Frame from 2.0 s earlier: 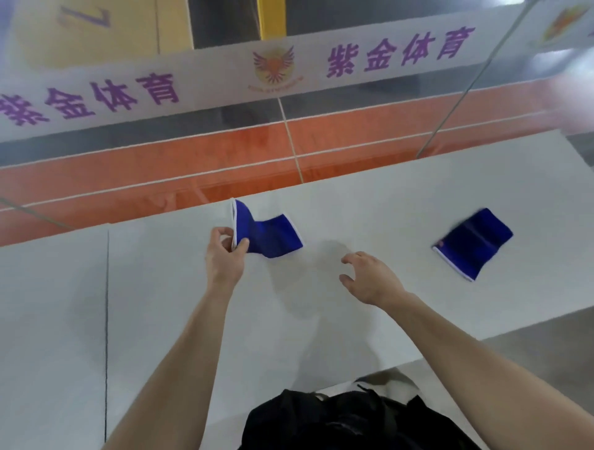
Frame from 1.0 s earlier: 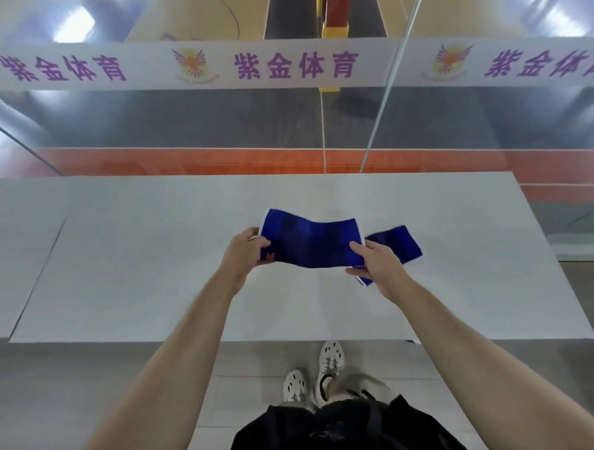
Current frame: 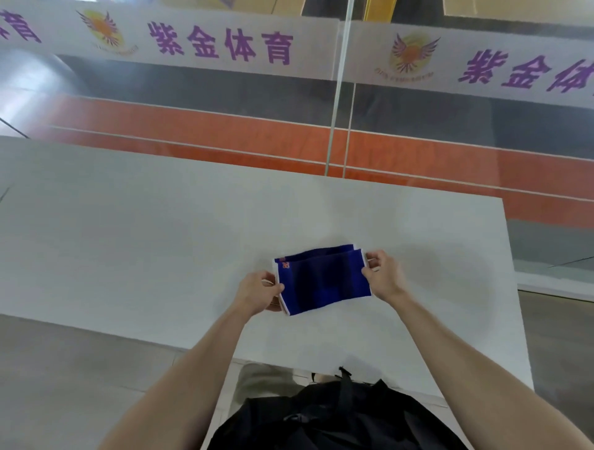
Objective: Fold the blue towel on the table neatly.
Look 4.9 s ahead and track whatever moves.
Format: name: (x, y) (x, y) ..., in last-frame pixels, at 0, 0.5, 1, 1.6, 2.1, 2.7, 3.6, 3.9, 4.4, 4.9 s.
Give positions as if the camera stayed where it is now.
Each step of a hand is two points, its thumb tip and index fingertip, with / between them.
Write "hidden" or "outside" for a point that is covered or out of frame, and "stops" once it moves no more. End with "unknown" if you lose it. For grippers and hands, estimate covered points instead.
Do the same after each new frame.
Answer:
blue cloth with white edges: (323, 281) (316, 276) (312, 281) (311, 289) (276, 273) (203, 247) (191, 286) (164, 300) (90, 291) outside
left hand: (279, 288)/(277, 285) (275, 280)/(275, 279) (280, 285)/(272, 263) (279, 285)/(289, 271) (253, 269)/(249, 265) (158, 242)/(159, 218) (140, 265)/(153, 274) (115, 279)/(121, 278) (2, 292)/(6, 258) outside
right hand: (367, 268)/(365, 259) (360, 260)/(357, 254) (345, 261)/(338, 236) (333, 271)/(334, 272) (295, 267)/(292, 241) (186, 241)/(185, 231) (172, 273)/(164, 277) (139, 289)/(131, 293) (25, 272)/(33, 269) outside

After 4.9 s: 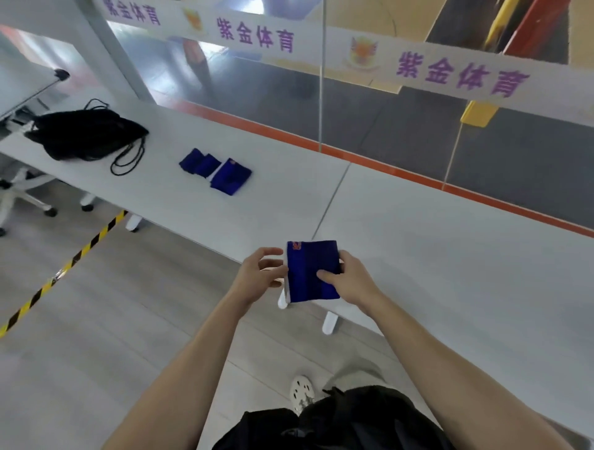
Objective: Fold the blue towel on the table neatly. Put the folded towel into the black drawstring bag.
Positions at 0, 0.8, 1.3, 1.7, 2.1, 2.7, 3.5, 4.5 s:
blue cloth with white edges: (313, 271) (275, 203) (272, 204) (269, 204) (262, 193) stops
black drawstring bag: (85, 134) (85, 134) (85, 134) (85, 134) (85, 134) (85, 134) (93, 143) (124, 142)
left hand: (286, 266)/(283, 254) (219, 207)/(224, 204) (215, 197)/(237, 184) (216, 195)/(239, 187) (201, 175)/(213, 179) (85, 168)/(93, 165) (67, 146)/(73, 146) (155, 136)/(158, 134)
right hand: (317, 271)/(324, 257) (271, 206)/(283, 186) (248, 208)/(262, 191) (241, 206)/(257, 190) (239, 187)/(249, 190) (154, 166)/(163, 165) (89, 166)/(102, 150) (195, 162)/(196, 158)

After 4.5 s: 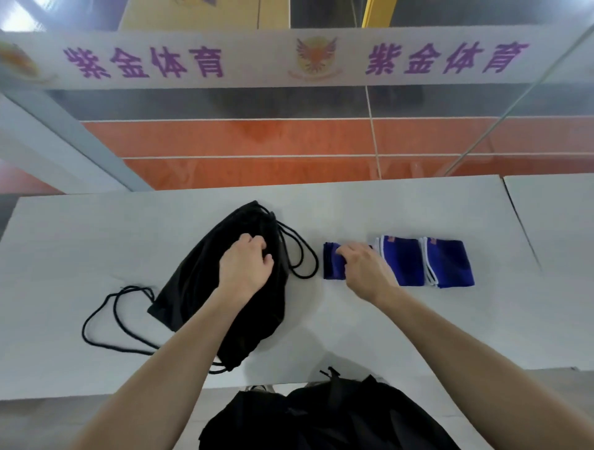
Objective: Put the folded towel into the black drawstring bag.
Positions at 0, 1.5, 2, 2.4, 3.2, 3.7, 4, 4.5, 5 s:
small blue wristband: (333, 261) (229, 261) (239, 261) (229, 244) (231, 248) hidden hidden hidden (231, 243)
small blue wristband: (361, 253) (302, 249) (298, 261) (283, 262) (241, 255) (254, 256) (258, 249) stops
black drawstring bag: (227, 286) (227, 283) (227, 283) (227, 283) (228, 280) (233, 273) (234, 272) (231, 271) (225, 268)
left hand: (269, 254)/(263, 247) (236, 259)/(218, 257) (235, 278)/(239, 252) (228, 262)/(230, 244) (234, 258)/(224, 246) (244, 271)/(245, 245) (244, 275)/(257, 253) (247, 267)/(257, 247) (337, 261)/(337, 251)
right hand: (355, 266)/(342, 256) (301, 251)/(306, 246) (295, 262)/(301, 256) (285, 260)/(297, 250) (263, 269)/(285, 260) (285, 260)/(287, 259) (287, 256)/(290, 258) (280, 254)/(288, 260) (402, 275)/(403, 282)

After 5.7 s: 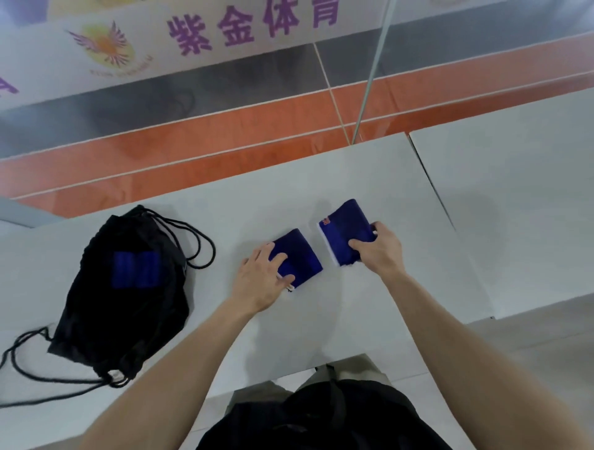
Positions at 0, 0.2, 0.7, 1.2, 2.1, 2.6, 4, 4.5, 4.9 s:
blue cloth with white edges: (348, 232) (310, 230) (295, 260) (271, 264) (112, 321) (91, 330) (132, 333) (125, 334) (103, 342)
folded blue cloth with white edges: (296, 258) (288, 266) (290, 275) (265, 275) (99, 350) (83, 354) (127, 353) (126, 352) (102, 364)
black drawstring bag: (123, 295) (123, 295) (123, 295) (123, 295) (123, 295) (123, 295) (142, 309) (131, 313) (132, 312)
left hand: (291, 274)/(284, 254) (258, 258)/(257, 246) (289, 271)/(284, 274) (262, 272)/(240, 256) (100, 315)/(114, 302) (97, 321)/(121, 284) (140, 302)/(152, 293) (122, 368)/(147, 320) (90, 317)/(92, 315)
right hand: (354, 242)/(363, 237) (319, 243)/(326, 233) (306, 272)/(316, 265) (280, 276)/(283, 253) (125, 330)/(140, 318) (113, 318)/(119, 301) (182, 342)/(189, 316) (159, 324)/(162, 321) (142, 317)/(145, 329)

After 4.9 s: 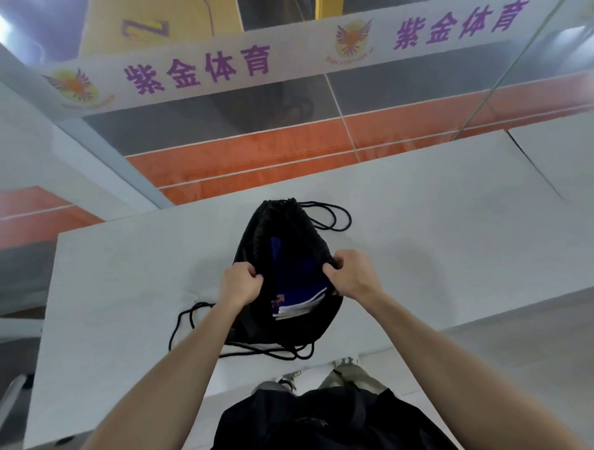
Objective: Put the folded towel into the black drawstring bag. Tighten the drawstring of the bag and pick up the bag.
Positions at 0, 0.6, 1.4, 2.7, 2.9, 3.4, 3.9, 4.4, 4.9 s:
black drawstring bag: (283, 276) (289, 258) (287, 246) (279, 255) (276, 249) (288, 233) (288, 263) (296, 241) (302, 255)
left hand: (259, 275)/(254, 276) (276, 250)/(269, 234) (205, 248)/(216, 241) (229, 325)/(221, 295) (213, 277)/(208, 267) (169, 225)/(166, 236) (288, 318)/(270, 284) (268, 290)/(268, 279) (310, 222)/(282, 206)
right hand: (331, 267)/(340, 275) (353, 272)/(348, 277) (358, 209)/(356, 217) (333, 270)/(337, 278) (336, 238)/(348, 245) (406, 208)/(410, 222) (316, 287)/(321, 272) (320, 305)/(336, 265) (364, 220)/(402, 242)

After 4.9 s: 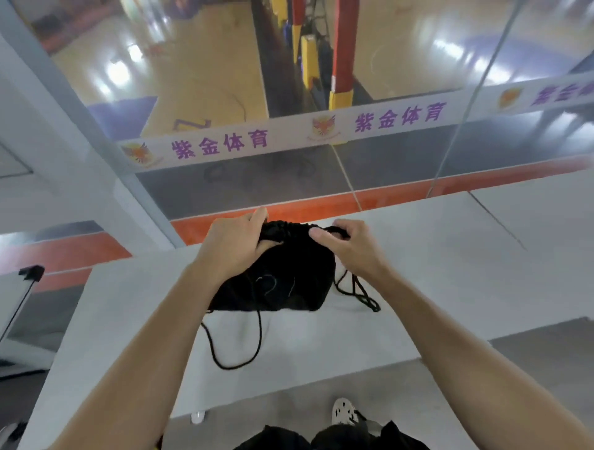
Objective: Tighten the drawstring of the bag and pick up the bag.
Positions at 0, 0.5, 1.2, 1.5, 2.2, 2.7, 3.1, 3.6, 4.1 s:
black drawstring bag: (278, 269) (383, 341) outside outside hidden hidden hidden hidden hidden
left hand: (279, 235)/(260, 224) (319, 253)/(299, 266) outside unknown
right hand: (314, 232)/(341, 246) (446, 292)/(465, 341) outside unknown

